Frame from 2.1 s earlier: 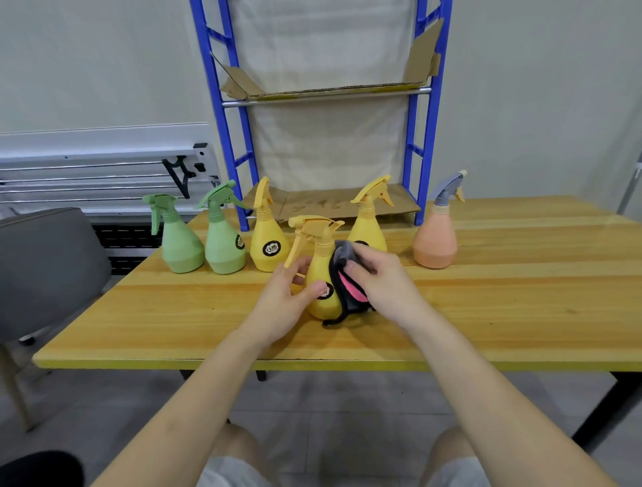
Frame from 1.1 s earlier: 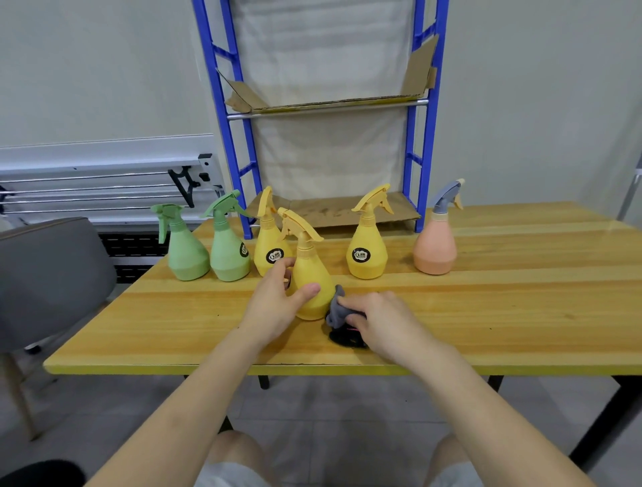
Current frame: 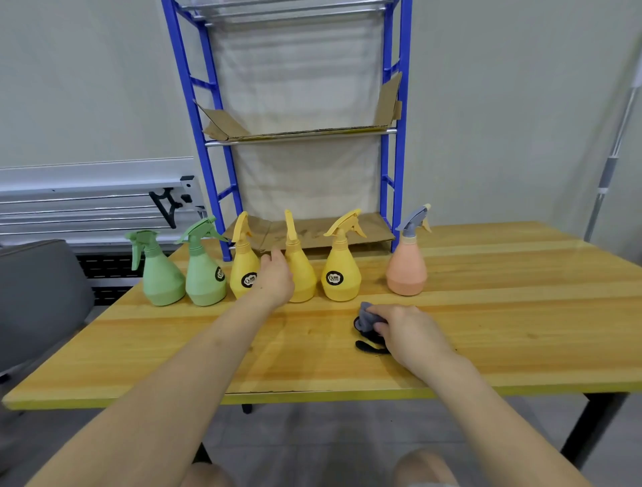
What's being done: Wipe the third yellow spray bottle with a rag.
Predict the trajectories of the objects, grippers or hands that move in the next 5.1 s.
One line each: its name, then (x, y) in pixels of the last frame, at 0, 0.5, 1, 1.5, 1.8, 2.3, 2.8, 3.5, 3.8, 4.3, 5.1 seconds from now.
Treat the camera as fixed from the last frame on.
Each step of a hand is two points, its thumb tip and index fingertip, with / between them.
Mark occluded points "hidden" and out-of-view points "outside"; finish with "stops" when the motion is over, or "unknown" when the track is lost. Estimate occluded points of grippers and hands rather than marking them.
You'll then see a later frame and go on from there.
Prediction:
yellow spray bottle: (341, 265) (341, 265) (340, 282) (335, 305) (336, 306) (339, 309) (338, 307) (341, 311) (339, 308) (340, 309) (344, 307)
gray and pink rag: (369, 325) (371, 328) (385, 319) (389, 262) (380, 271) (355, 260) (357, 289) (343, 278) (347, 292) (358, 287) (391, 307)
left hand: (286, 273)/(279, 258) (334, 226)/(330, 209) (327, 240)/(333, 235) (317, 261)/(324, 253) (330, 266)/(324, 248) (347, 302)/(333, 276) (349, 302)/(329, 275) (354, 306)/(332, 286) (354, 307)/(332, 289) (350, 304)/(331, 285) (349, 302)/(341, 277)
right hand: (381, 320)/(372, 317) (381, 324)/(372, 324) (398, 313)/(381, 303) (403, 256)/(392, 230) (393, 263)/(383, 236) (363, 260)/(361, 245) (364, 281)/(358, 268) (349, 274)/(340, 260) (350, 293)/(342, 283) (365, 279)/(359, 266) (398, 299)/(397, 284)

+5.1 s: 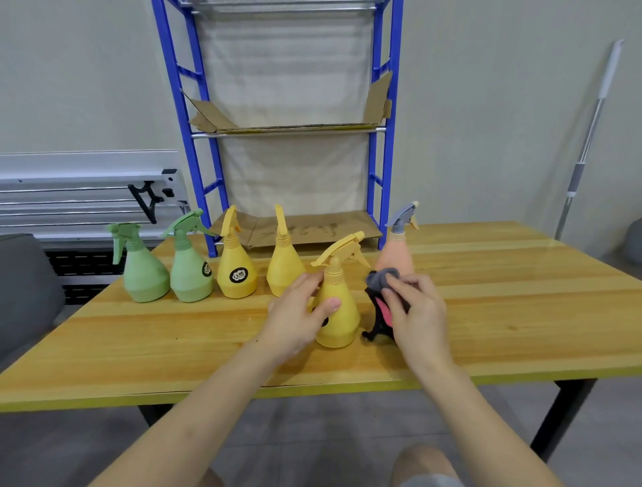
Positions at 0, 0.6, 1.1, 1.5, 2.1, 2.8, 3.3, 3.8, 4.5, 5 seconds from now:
gray and pink rag: (381, 301) (370, 291) (377, 288) (380, 295) (391, 287) (373, 292) (321, 247) (348, 282) (358, 257) (364, 270)
left hand: (342, 295)/(333, 272) (334, 299)/(325, 269) (342, 275)/(329, 263) (331, 273)/(330, 272) (346, 297)/(316, 272) (338, 312)/(304, 274) (341, 307)/(320, 279) (351, 306)/(329, 280) (350, 308)/(325, 274) (348, 307)/(326, 273)
right hand: (388, 293)/(388, 278) (374, 274)/(368, 260) (382, 270)/(376, 256) (387, 279)/(382, 263) (397, 268)/(393, 251) (378, 275)/(372, 258) (338, 250)/(332, 234) (356, 277)/(348, 263) (365, 241)/(360, 228) (369, 250)/(362, 257)

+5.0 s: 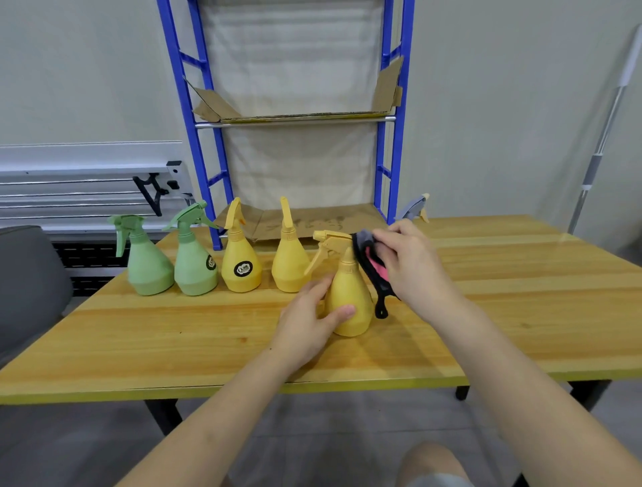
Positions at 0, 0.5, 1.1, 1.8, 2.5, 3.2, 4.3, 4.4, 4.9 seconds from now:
yellow spray bottle: (348, 292) (343, 288) (344, 288) (342, 289) (338, 288) (336, 292) (329, 292) stops
gray and pink rag: (372, 264) (364, 289) (370, 317) (369, 320) (367, 323) (365, 326) (345, 302) (349, 311) (348, 303)
left hand: (356, 303)/(333, 268) (352, 302)/(331, 268) (345, 304)/(333, 270) (342, 307)/(327, 272) (326, 294)/(323, 270) (335, 288)/(328, 269) (329, 290)/(324, 267) (328, 289)/(322, 267) (320, 289)/(322, 266)
right hand: (378, 244)/(371, 251) (372, 281)/(366, 271) (370, 303)/(358, 299) (369, 303)/(359, 309) (368, 306)/(353, 300) (365, 307)/(350, 302) (350, 287)/(339, 271) (356, 297)/(342, 284) (351, 284)/(338, 286)

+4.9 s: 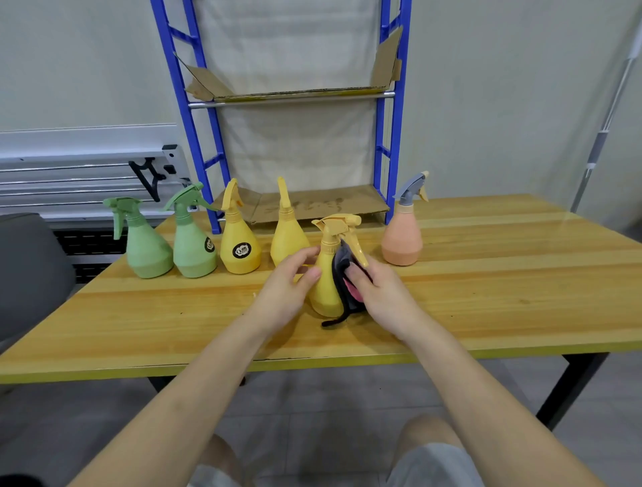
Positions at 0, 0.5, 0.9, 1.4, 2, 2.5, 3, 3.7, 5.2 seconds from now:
yellow spray bottle: (326, 273) (322, 275) (324, 274) (324, 273) (327, 271) (330, 271) (335, 271) (322, 252) (339, 236)
gray and pink rag: (346, 281) (343, 284) (353, 302) (345, 279) (345, 280) (355, 302) (363, 304) (359, 287) (367, 283)
left hand: (318, 268)/(320, 246) (323, 277)/(321, 256) (314, 273)/(318, 251) (329, 279)/(320, 252) (321, 278)/(324, 251) (329, 274)/(322, 246) (329, 273)/(331, 250) (317, 227)/(315, 221) (325, 227)/(323, 220)
right hand: (350, 263)/(336, 265) (346, 264)/(338, 241) (352, 290)/(341, 277) (344, 258)/(329, 251) (347, 258)/(332, 256) (355, 287)/(349, 262) (363, 286)/(351, 288) (366, 275)/(358, 247) (376, 260)/(373, 237)

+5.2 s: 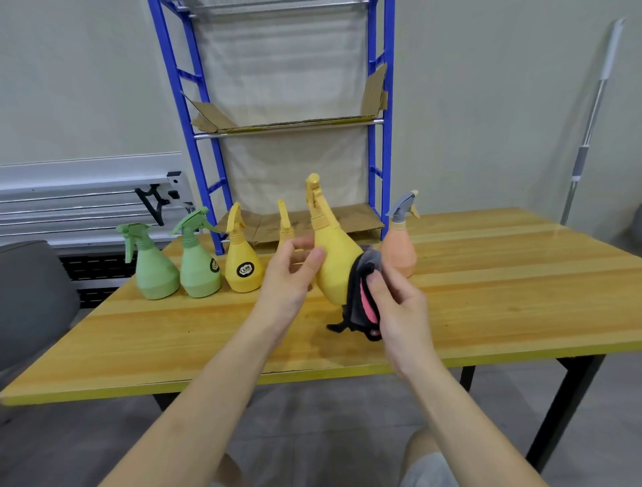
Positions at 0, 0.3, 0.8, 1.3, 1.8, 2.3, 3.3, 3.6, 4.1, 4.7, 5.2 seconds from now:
yellow spray bottle: (336, 253) (327, 251) (327, 265) (333, 259) (324, 283) (326, 288) (333, 289) (332, 288) (329, 288) (328, 287) (335, 280)
gray and pink rag: (363, 295) (353, 297) (361, 297) (357, 301) (366, 304) (355, 310) (356, 290) (361, 305) (349, 295) (348, 303) (362, 307)
left hand: (323, 245)/(320, 238) (333, 256)/(325, 237) (328, 270)/(316, 244) (322, 264)/(318, 244) (332, 293)/(313, 266) (333, 307)/(317, 272) (335, 298)/(321, 273) (324, 296)/(320, 268) (329, 297)/(318, 264) (326, 297)/(319, 269) (343, 287)/(321, 267)
right hand: (371, 273)/(367, 252) (360, 283)/(365, 252) (368, 271)/(355, 257) (363, 284)/(366, 256) (364, 287)/(372, 261) (354, 300)/(343, 287) (358, 273)/(347, 259) (365, 291)/(350, 286) (353, 278)/(339, 277) (354, 285)/(340, 279) (368, 293)/(353, 287)

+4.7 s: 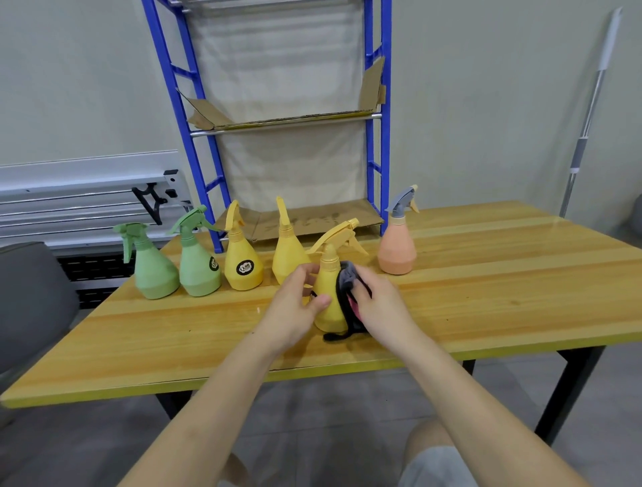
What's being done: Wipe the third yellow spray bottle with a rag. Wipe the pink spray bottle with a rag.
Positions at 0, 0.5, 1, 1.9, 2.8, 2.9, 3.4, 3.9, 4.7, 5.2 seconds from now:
yellow spray bottle: (329, 284) (335, 277) (337, 276) (342, 267) (344, 242) (343, 233) (342, 239) stops
pink spray bottle: (396, 241) (396, 241) (396, 241) (396, 241) (396, 241) (396, 241) (401, 239) (407, 244) (369, 286) (366, 284)
gray and pink rag: (349, 299) (363, 303) (363, 283) (374, 294) (410, 273) (416, 266) (444, 251) (453, 253) (377, 243) (387, 286)
left hand: (327, 294)/(320, 266) (344, 284)/(321, 263) (331, 279)/(321, 263) (351, 283)/(325, 255) (350, 254)/(335, 239) (362, 248)/(354, 238) (410, 242)/(377, 225) (404, 219)/(394, 219) (367, 261)/(366, 245) (368, 258)/(364, 242)
right hand: (355, 282)/(341, 276) (369, 289)/(354, 283) (374, 269)/(358, 254) (382, 282)/(368, 275) (421, 260)/(408, 251) (427, 255)/(414, 243) (457, 242)/(443, 230) (464, 242)/(450, 224) (387, 238)/(380, 222) (398, 267)/(388, 252)

